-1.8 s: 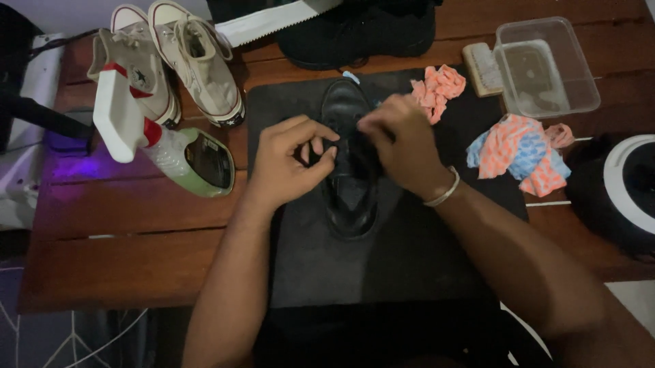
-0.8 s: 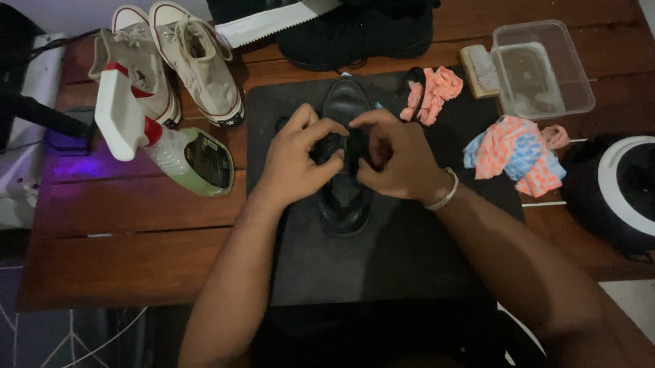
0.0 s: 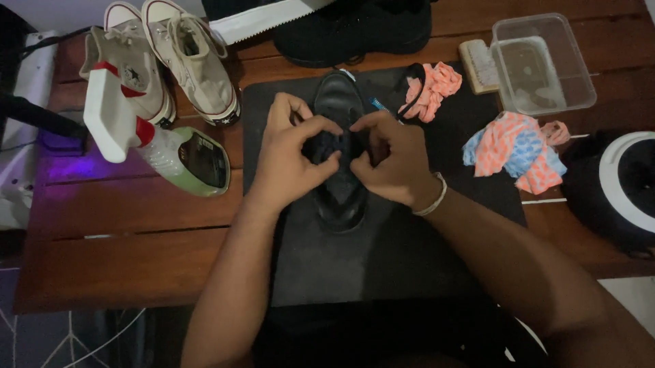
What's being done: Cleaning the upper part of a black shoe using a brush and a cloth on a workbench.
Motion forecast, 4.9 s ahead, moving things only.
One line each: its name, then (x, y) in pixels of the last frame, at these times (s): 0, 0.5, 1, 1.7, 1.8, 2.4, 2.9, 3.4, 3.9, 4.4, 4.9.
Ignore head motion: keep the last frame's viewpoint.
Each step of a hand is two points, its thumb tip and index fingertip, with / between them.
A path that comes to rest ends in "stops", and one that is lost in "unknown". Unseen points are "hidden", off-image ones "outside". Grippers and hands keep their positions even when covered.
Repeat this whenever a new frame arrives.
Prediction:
black shoelace: (339, 138) (338, 142) (297, 130) (340, 132) (338, 133) (307, 121) (295, 132) (336, 129) (322, 120) (301, 123) (334, 125)
left hand: (337, 146)/(335, 135) (350, 153)/(334, 151) (222, 116)/(249, 127) (344, 140)/(341, 123) (342, 143)/(345, 126) (289, 104)/(283, 103) (264, 111)/(209, 97) (343, 137)/(341, 116) (322, 113)/(319, 119) (321, 124)/(267, 80) (306, 129)/(303, 110)

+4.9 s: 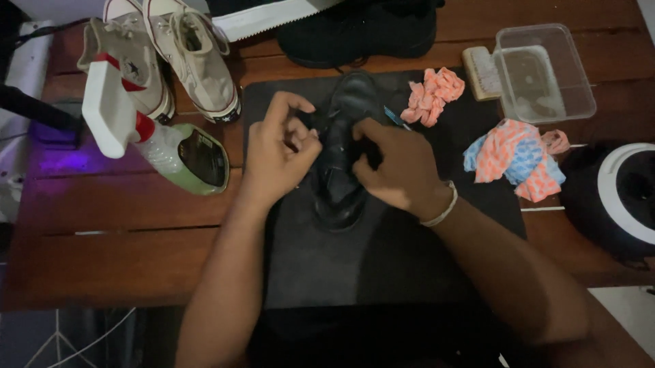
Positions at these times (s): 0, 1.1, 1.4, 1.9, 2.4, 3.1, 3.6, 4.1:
black shoelace: (339, 130) (381, 114) (344, 143) (381, 108) (344, 136) (383, 110) (377, 120) (350, 133)
left hand: (311, 133)/(309, 114) (310, 140)/(322, 120) (314, 140)/(327, 120) (316, 143)/(328, 122) (318, 141)/(329, 130) (301, 137)/(309, 139) (315, 140)/(329, 139) (327, 140)/(352, 113)
right hand: (362, 161)/(356, 143) (458, 72)/(467, 98) (341, 151)/(343, 147) (427, 81)/(426, 91) (350, 136)/(344, 133) (457, 89)/(452, 93) (403, 97)/(419, 72) (356, 164)/(346, 132)

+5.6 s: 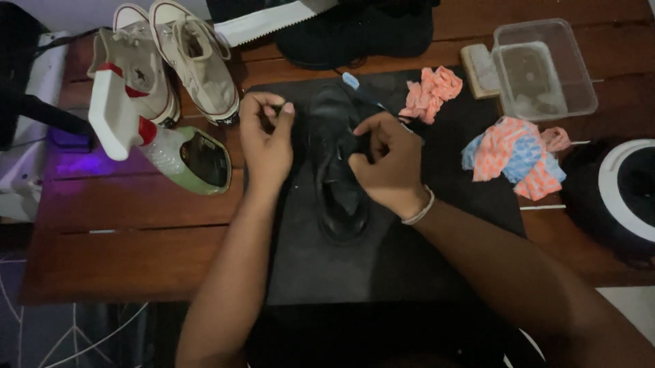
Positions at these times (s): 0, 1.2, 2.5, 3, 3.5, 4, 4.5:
black shoelace: (310, 121) (311, 121) (346, 132) (340, 133) (301, 115) (284, 120) (345, 133)
left hand: (286, 103)/(280, 104) (289, 108)/(290, 113) (351, 138)/(348, 135) (343, 131)/(343, 134) (265, 105)/(269, 110) (264, 106)/(234, 97) (347, 135)/(349, 129)
right hand: (364, 157)/(357, 136) (363, 155)/(354, 129) (358, 149)/(357, 117) (363, 147)/(365, 118) (369, 141)/(375, 120) (371, 150)/(371, 119) (367, 149)/(364, 118)

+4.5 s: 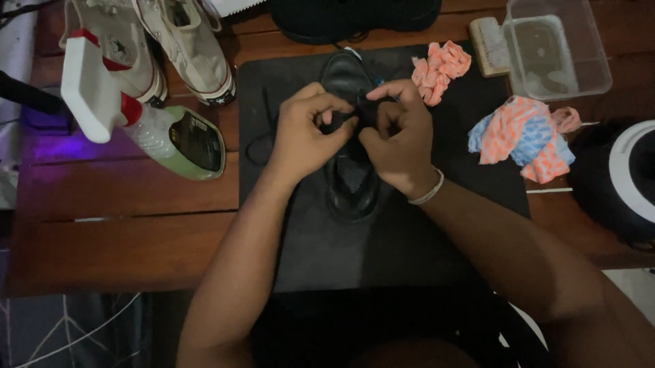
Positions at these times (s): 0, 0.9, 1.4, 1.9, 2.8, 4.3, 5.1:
black shoelace: (350, 113) (299, 104) (341, 112) (339, 117) (342, 129) (344, 123) (400, 98)
left hand: (351, 115)/(354, 108) (248, 73)/(229, 58) (339, 143)/(334, 96) (306, 126)/(320, 84) (316, 133)/(329, 121) (323, 131)/(327, 80) (315, 130)/(320, 92)
right hand: (373, 130)/(371, 97) (374, 123)/(374, 101) (366, 138)/(350, 98) (362, 143)/(340, 115) (362, 121)/(355, 130) (346, 123)/(348, 126) (478, 71)/(490, 17)

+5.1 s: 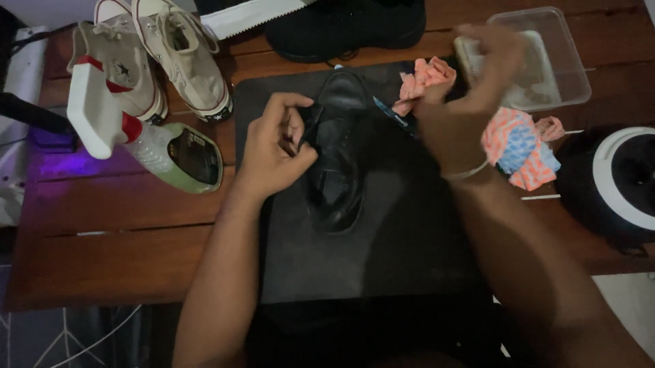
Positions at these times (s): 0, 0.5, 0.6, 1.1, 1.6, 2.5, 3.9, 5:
black leather shoe: (337, 151) (338, 149) (339, 149) (332, 152) (329, 155) (332, 155) (339, 150) (316, 144)
black shoelace: (384, 110) (367, 115) (352, 122) (386, 100) (354, 118) (358, 114) (337, 129) (411, 83)
left hand: (306, 142)/(310, 107) (306, 141)/(311, 110) (309, 142)/(315, 114) (304, 143)/(310, 116) (311, 141)/(316, 113) (308, 142)/(317, 117) (326, 146)/(321, 155) (278, 120)/(269, 111)
right hand: (456, 84)/(462, 36) (343, 132)/(338, 114) (341, 131)/(339, 121) (453, 60)/(446, 64) (327, 131)/(334, 78) (357, 108)/(362, 91) (339, 125)/(338, 120) (472, 33)/(484, 52)

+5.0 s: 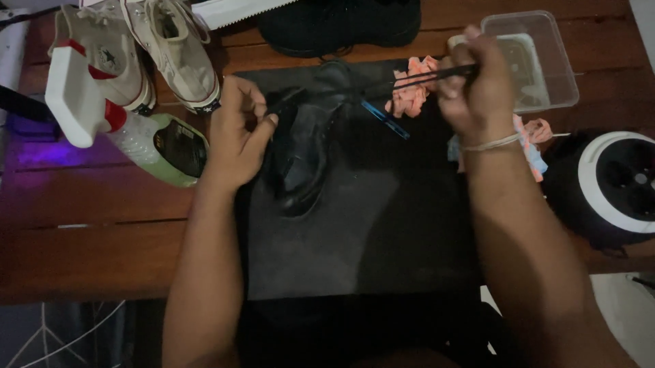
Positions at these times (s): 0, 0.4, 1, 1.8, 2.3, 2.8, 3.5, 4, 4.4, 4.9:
black leather shoe: (307, 140) (305, 142) (309, 140) (318, 136) (313, 132) (317, 133) (320, 133) (314, 130) (316, 135) (315, 136)
black shoelace: (404, 82) (404, 92) (349, 101) (396, 67) (376, 84) (405, 77) (406, 80) (392, 84) (368, 103) (362, 104)
left hand: (269, 115)/(260, 106) (269, 118)/(262, 105) (279, 120)/(273, 114) (279, 114)/(276, 108) (284, 113)/(282, 110) (315, 119)/(296, 126) (346, 142)/(312, 113) (340, 148)/(313, 119) (343, 157)/(329, 121) (340, 158)/(330, 122)
right hand: (465, 34)/(476, 53) (466, 29)/(492, 75) (345, 109)/(339, 91) (446, 53)/(435, 45) (403, 86)/(427, 12) (357, 96)/(347, 87) (347, 122)/(352, 96) (342, 115)/(347, 124) (360, 113)/(360, 94) (357, 106)/(365, 109)

